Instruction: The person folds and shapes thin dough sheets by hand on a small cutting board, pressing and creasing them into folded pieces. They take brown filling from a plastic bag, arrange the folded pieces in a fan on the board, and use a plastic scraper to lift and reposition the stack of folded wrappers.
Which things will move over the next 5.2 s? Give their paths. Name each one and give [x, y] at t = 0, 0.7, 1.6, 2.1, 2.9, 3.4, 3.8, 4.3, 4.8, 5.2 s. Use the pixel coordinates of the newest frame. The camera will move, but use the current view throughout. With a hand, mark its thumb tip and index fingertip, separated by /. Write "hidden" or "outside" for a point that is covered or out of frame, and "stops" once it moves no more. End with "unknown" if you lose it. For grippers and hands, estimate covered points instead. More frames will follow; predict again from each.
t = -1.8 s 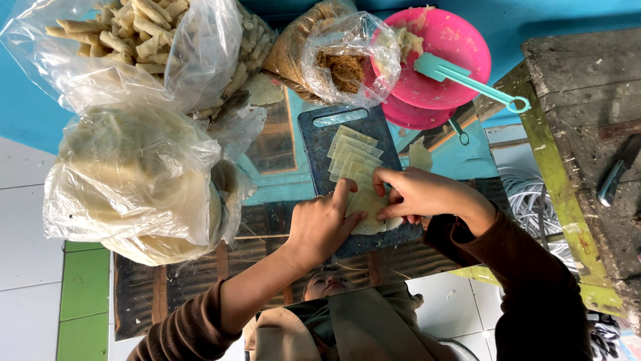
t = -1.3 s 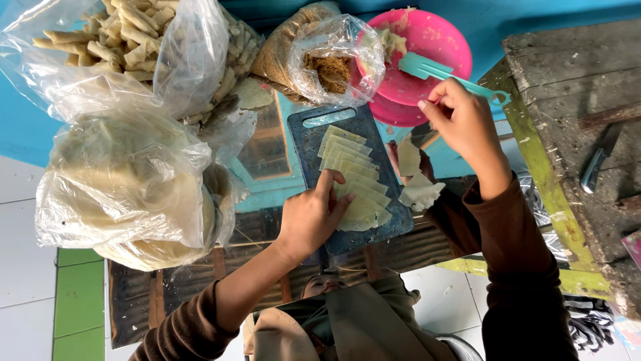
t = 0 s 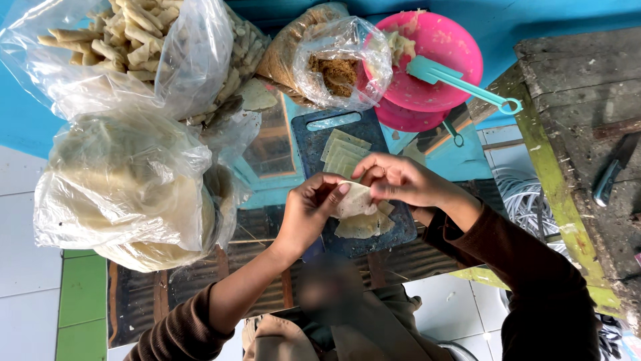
ragged thin dough sheet: [355, 201] [377, 235] [377, 236] [376, 234] [376, 234] [376, 234] [376, 234] [376, 234] [376, 234] hidden
small thin dough sheet: [413, 152] [413, 152] [413, 152] [413, 165] [414, 170] [416, 166] [412, 156] [408, 159] [381, 227] [378, 242]
left hand: [344, 188]/[346, 185] [361, 239]/[355, 211] [359, 234]/[348, 211] [358, 230]/[348, 209] [355, 222]/[350, 200] [358, 222]/[353, 202] [358, 221]/[354, 202] [358, 221]/[353, 198] [375, 272]/[371, 210] [365, 249]/[356, 221]
right hand: [374, 187]/[360, 181] [376, 230]/[383, 236] [381, 226]/[395, 226] [414, 157]/[419, 144] [417, 171]/[420, 159] [421, 153]/[420, 145] [423, 148]/[425, 139] [416, 159]/[410, 150] [388, 228]/[386, 223] [406, 252]/[397, 253]

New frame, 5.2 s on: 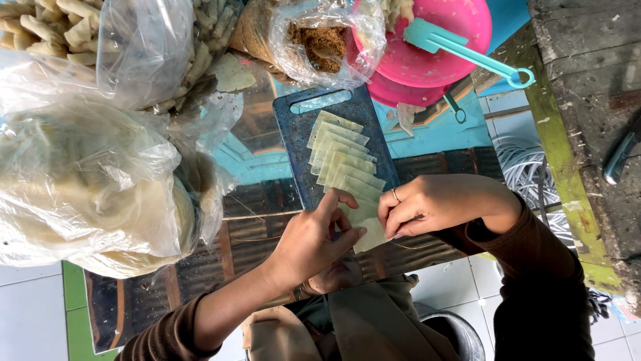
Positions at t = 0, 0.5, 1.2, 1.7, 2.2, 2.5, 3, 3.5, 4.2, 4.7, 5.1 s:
teal plastic spatula: [465, 53] [465, 53] [445, 40] [439, 36] [455, 14] [451, 26] [428, 6] [421, 21] outside [399, 169] [392, 182]
left hand: [360, 234]/[349, 206] [357, 232]/[354, 211] [351, 187]/[347, 172] [351, 181]/[345, 164] [350, 184]/[344, 166] [345, 181]/[339, 161] [347, 183]/[340, 164] [343, 185]/[338, 166] [346, 182]/[342, 168] [354, 201]/[345, 134] [350, 191]/[339, 124]
right hand: [402, 237]/[393, 237] [392, 210]/[385, 204] [460, 54]/[475, 39] [424, 73]/[432, 61] [494, 7]/outside [473, 26]/[484, 18] [461, 18]/[451, 3] [441, 31]/[438, 21] [465, 23]/[459, 12] [440, 181]/[434, 168] [437, 188]/[429, 176]

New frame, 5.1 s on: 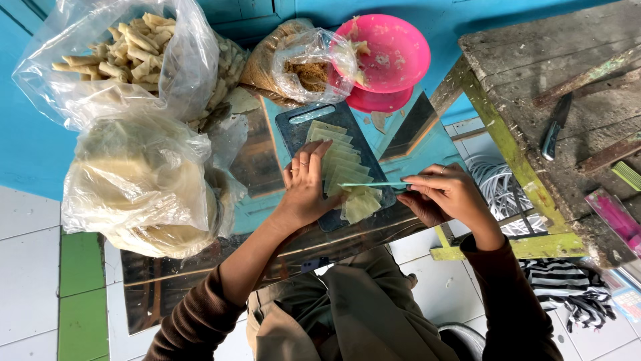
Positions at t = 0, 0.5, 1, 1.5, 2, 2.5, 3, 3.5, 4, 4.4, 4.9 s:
teal plastic spatula: [379, 185] [392, 174] [383, 170] [370, 141] [373, 155] [376, 159] [369, 145] [368, 137] [370, 126] [407, 51] [390, 47]
left hand: [344, 200]/[328, 140] [343, 204]/[325, 142] [347, 204]/[323, 140] [351, 204]/[323, 138] [341, 190]/[318, 135] [341, 187]/[317, 134] [336, 181]/[314, 133] [336, 180]/[312, 133] [333, 176]/[309, 131] [332, 174]/[308, 130] [330, 178]/[305, 134]
right hand: [418, 188]/[409, 178] [428, 178]/[415, 164] [417, 162]/[409, 157] [409, 140]/[398, 135] [402, 149]/[396, 146] [408, 152]/[398, 148] [398, 141]/[393, 137] [403, 138]/[395, 134] [404, 128]/[398, 124] [434, 67]/[430, 60] [421, 53]/[408, 44]

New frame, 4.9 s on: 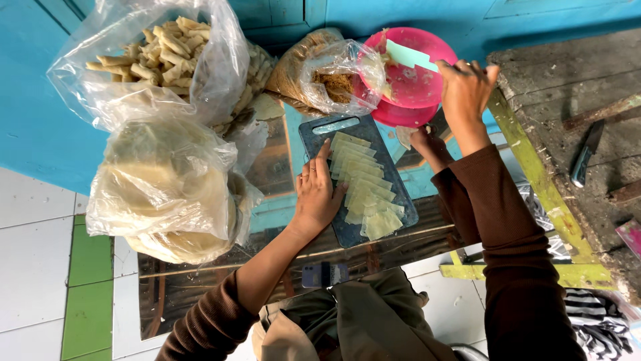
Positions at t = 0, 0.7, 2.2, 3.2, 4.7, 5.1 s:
teal plastic spatula: [416, 59] [415, 55] [395, 64] [393, 165] [438, 63] [403, 140]
left hand: [345, 188]/[324, 143] [338, 189]/[318, 143] [331, 191]/[312, 147] [346, 191]/[324, 144] stops
right hand: [447, 67]/[434, 58] [436, 67]/[435, 62] [415, 78]/[412, 73] [439, 159]/[423, 152] [468, 86]/[463, 77] [442, 142]/[433, 139]

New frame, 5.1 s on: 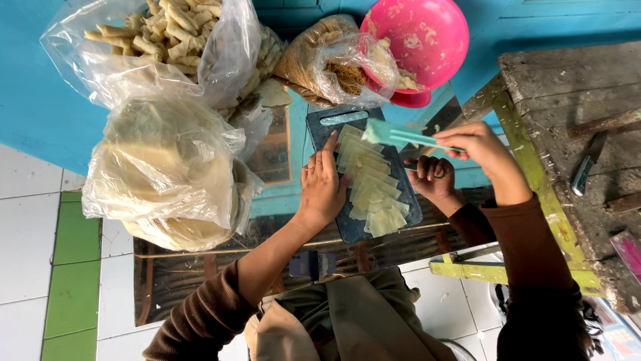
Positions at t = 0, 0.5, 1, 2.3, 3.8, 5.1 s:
teal plastic spatula: [406, 136] [396, 118] [381, 130] [396, 128] [402, 136] [411, 178]
left hand: [348, 180]/[331, 134] [348, 183]/[332, 140] [348, 182]/[331, 139] [349, 180]/[331, 139] [352, 179]/[335, 139] [357, 204]/[338, 140]
right hand: [445, 141]/[436, 138] [429, 127]/[428, 118] [415, 132]/[409, 126] [426, 139]/[426, 131] [433, 145]/[432, 139] [446, 183]/[445, 175]

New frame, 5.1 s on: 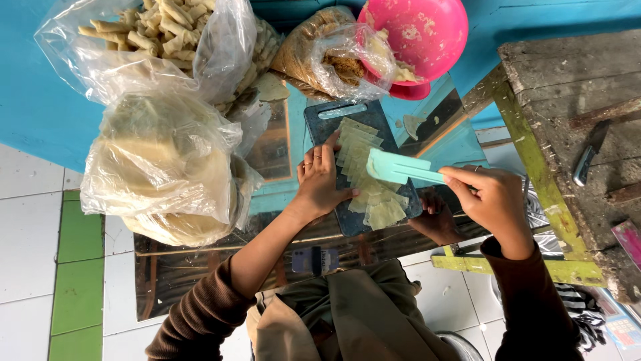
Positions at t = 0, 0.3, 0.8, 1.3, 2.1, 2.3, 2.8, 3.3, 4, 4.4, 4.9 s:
teal plastic spatula: [411, 170] [441, 133] [415, 64] [421, 66] stops
clear plastic spoon: hidden hidden hidden hidden hidden [355, 80] [358, 72] [386, 127] [402, 203] stops
left hand: [357, 198]/[337, 134] [359, 197]/[339, 134] [354, 182]/[335, 134] [349, 203]/[334, 139] [357, 223]/[349, 204] [365, 219]/[351, 209] [360, 210]/[346, 205] [369, 223]/[355, 203] [378, 208]/[351, 185] [381, 212]/[353, 188] [369, 223]/[344, 201]
right hand: [446, 176]/[445, 167] [476, 148]/[471, 141] [434, 50]/[437, 37] [378, 211]/[377, 206] [368, 87]/[376, 79] [366, 87]/[366, 79] [370, 68]/[367, 62] [428, 139]/[424, 130] [437, 203]/[436, 199] [442, 203]/[441, 197] [440, 200]/[435, 193]

